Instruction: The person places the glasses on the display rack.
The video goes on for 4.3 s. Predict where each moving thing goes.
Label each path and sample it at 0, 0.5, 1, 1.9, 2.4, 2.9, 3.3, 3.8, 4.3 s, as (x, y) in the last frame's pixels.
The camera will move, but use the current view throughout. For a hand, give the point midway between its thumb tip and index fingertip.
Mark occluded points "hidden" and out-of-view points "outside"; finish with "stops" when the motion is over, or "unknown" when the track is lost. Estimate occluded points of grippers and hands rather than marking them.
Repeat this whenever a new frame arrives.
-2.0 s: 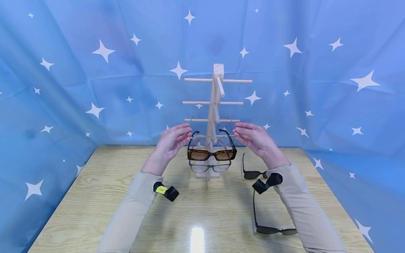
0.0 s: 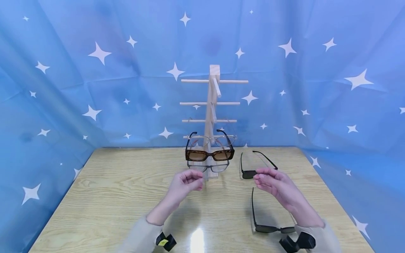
left hand: (209, 180) (224, 195) (239, 206) (256, 212) (259, 213) (260, 214) (261, 216) (262, 216) (260, 211)
right hand: (263, 175) (273, 184) (284, 192) (305, 202) (304, 206) (300, 209) (302, 209) stops

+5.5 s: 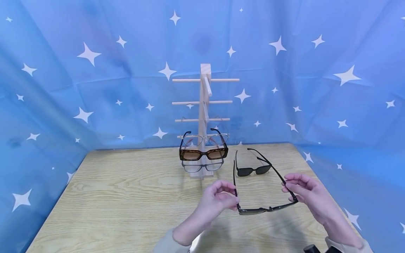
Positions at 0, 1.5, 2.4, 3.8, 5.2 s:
black sunglasses: (269, 209) (245, 179) (223, 157) (208, 117) (206, 116)
left hand: (244, 195) (215, 168) (190, 144) (179, 104) (178, 111)
right hand: (291, 183) (268, 148) (248, 126) (236, 97) (238, 102)

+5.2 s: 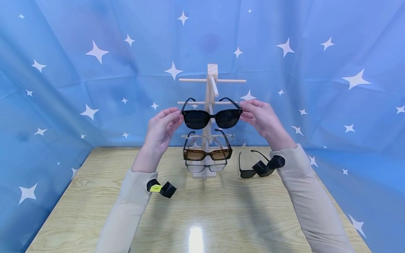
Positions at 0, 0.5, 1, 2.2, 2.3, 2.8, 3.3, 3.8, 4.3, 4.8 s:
left hand: (184, 110) (185, 122) (191, 137) (232, 178) (234, 181) (243, 187) (248, 179) (246, 173) (246, 171) (246, 170)
right hand: (244, 104) (248, 115) (254, 128) (271, 153) (272, 154) (277, 159) (280, 159) stops

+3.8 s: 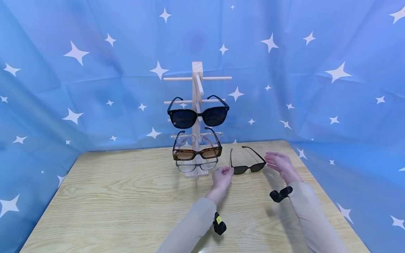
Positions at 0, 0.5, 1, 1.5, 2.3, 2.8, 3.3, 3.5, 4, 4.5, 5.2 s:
black sunglasses: (249, 167) (249, 167) (249, 167) (250, 170) (261, 179) (270, 183) (280, 183) (283, 180) (287, 170) (282, 150) (257, 125)
left hand: (237, 170) (238, 167) (237, 166) (239, 167) (246, 173) (253, 174) (259, 171) (261, 168) (261, 156) (253, 134) (222, 108)
right hand: (272, 155) (271, 155) (270, 157) (269, 159) (282, 167) (294, 169) (305, 166) (310, 163) (315, 149) (311, 127) (288, 95)

